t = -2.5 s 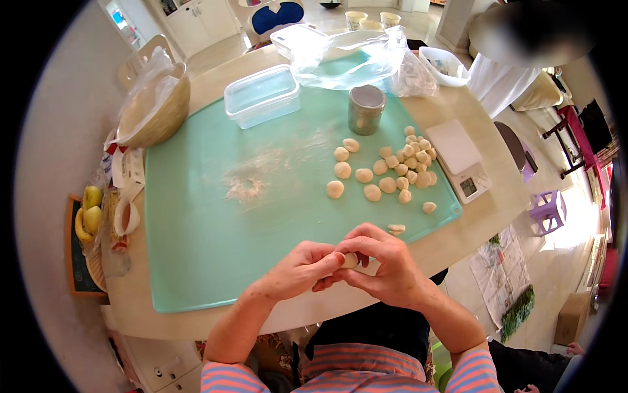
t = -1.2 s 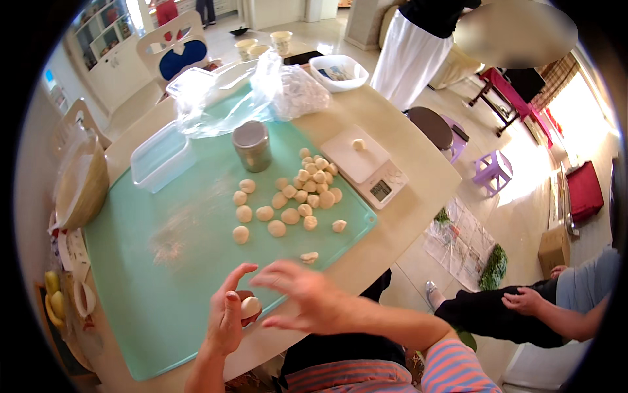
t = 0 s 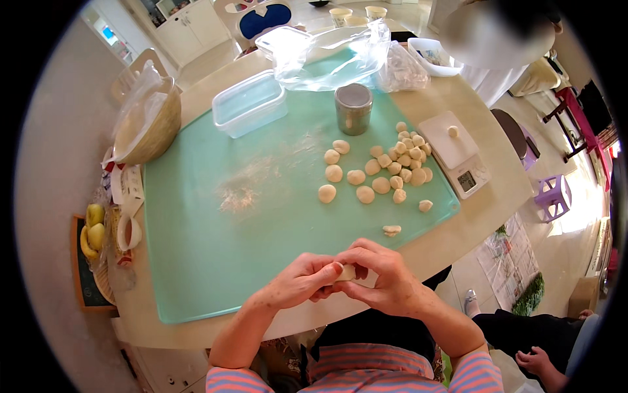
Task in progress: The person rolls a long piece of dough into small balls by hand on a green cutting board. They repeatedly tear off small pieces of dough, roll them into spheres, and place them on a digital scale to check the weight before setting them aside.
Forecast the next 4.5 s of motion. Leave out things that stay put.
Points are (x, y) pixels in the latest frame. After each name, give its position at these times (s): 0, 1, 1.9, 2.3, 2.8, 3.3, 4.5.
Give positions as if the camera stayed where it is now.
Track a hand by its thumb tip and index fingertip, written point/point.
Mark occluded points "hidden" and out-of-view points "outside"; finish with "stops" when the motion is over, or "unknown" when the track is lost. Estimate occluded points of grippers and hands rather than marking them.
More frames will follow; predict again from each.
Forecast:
dough piece: (336, 274) (321, 259) (319, 257) (318, 256) (317, 255) hidden (311, 255)
small dough ball: (452, 132) (452, 132) (400, 140) (364, 146) stops
small dough ball: hidden (481, 152) (449, 125) (449, 125) (449, 125) (435, 143) (359, 255)
left hand: (341, 261)/(355, 276) (319, 243)/(328, 259) (321, 246)/(331, 259) (320, 239)/(333, 246) (320, 240)/(331, 236) (333, 253)/(343, 256) (306, 240)/(312, 250)
right hand: (343, 285)/(336, 264) (468, 152)/(465, 144) (408, 141)/(403, 129) (376, 203)/(375, 187) (415, 173)/(420, 152) (436, 157)/(433, 143) (356, 258)/(351, 249)

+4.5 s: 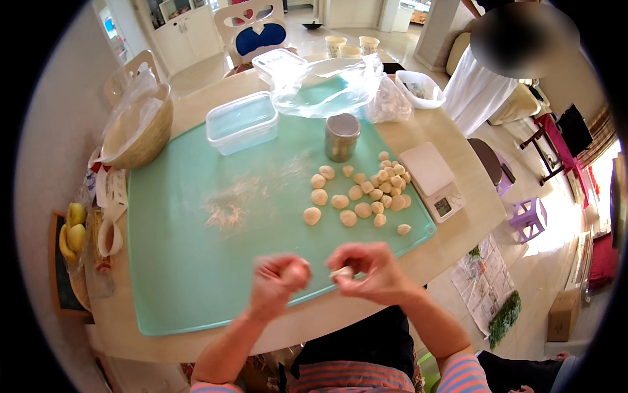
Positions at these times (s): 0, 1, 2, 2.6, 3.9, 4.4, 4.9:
dough piece: (297, 272) (284, 262) (291, 270) (291, 273) (281, 266) (302, 282) (314, 292)
small dough ball: (347, 171) (334, 227) (324, 244) (317, 260) stops
flat dough scrap: (376, 250) (376, 250) (376, 250) (376, 250) hidden (358, 263) (339, 288)
left hand: (293, 258)/(298, 267) (309, 255)/(308, 251) (312, 265)/(311, 259) (318, 274)/(316, 264) (307, 261)/(307, 255) (327, 281)/(326, 273) (336, 295)/(328, 284)
right hand: (340, 276)/(335, 268) (339, 228)/(332, 212) (335, 258)/(329, 242) (328, 277)/(325, 265) (345, 265)/(341, 246) (358, 267)/(356, 258) (344, 283)/(335, 280)

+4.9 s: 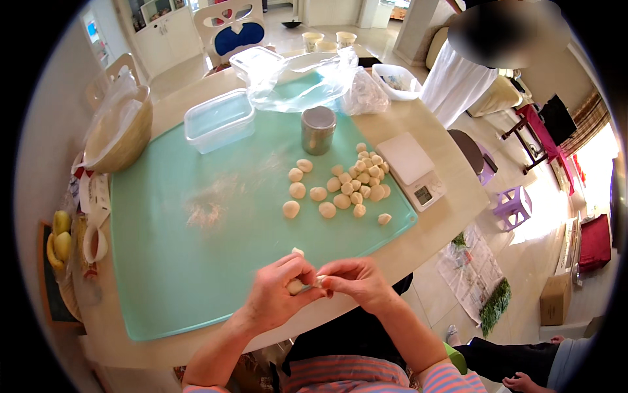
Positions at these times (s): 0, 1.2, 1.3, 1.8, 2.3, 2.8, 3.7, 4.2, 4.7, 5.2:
dough piece: (296, 286) (312, 274) (312, 274) (309, 272) (294, 263) (279, 253) (274, 244) (278, 241) (375, 191) (414, 157)
small dough ball: hidden hidden hidden hidden (317, 276) (419, 153) (417, 149) (421, 149) (407, 228) (407, 230)
flat dough scrap: (322, 281) (351, 241) stops
left hand: (319, 288)/(310, 277) (304, 265)/(323, 275) (305, 266)/(325, 277) (303, 263)/(322, 272) (280, 263)/(292, 277) (280, 260)/(294, 249) (265, 266)/(283, 237) (271, 255)/(285, 231) (367, 196)/(375, 183) (396, 157)/(406, 143)
right hand: (326, 275)/(318, 273) (313, 285)/(304, 264) (313, 285)/(303, 264) (309, 284)/(303, 263) (316, 272)/(315, 262) (425, 152)/(421, 141) (441, 147)/(437, 139) (420, 154)/(420, 143) (401, 236)/(410, 220) (400, 239)/(411, 221)

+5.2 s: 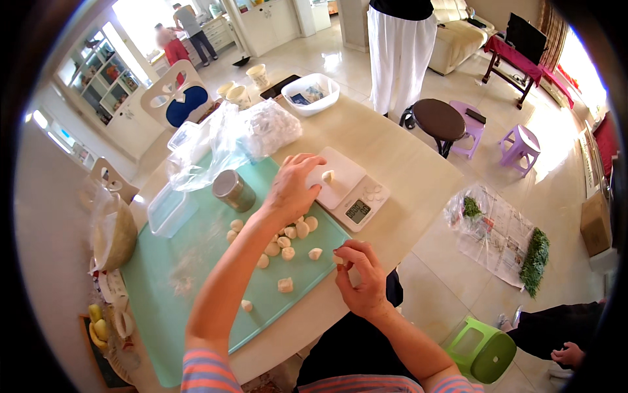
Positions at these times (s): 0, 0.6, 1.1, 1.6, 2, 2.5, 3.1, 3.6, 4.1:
dough piece: (328, 177) (328, 177) (328, 176) (333, 235) (316, 262) (314, 280) (326, 175) (321, 172) (321, 172)
small dough ball: (339, 258) (332, 266) (329, 251) (331, 250) (332, 250) (333, 249) (333, 249) (323, 275) (311, 302)
left hand: (315, 183)/(321, 162) (289, 249)/(295, 233) (328, 184)/(330, 167) (329, 241)/(331, 222) (312, 267)/(314, 255) (302, 282)/(301, 276) (264, 300)/(274, 304) (277, 304)/(282, 311) (305, 314)/(306, 307)
right hand: (340, 267)/(338, 249) (330, 272)/(331, 256) (333, 259)/(333, 241) (350, 228)/(332, 217) (324, 259)/(307, 259) (315, 278)/(307, 281) (349, 174)/(343, 162) (340, 255)/(335, 240) (317, 312)/(307, 294)

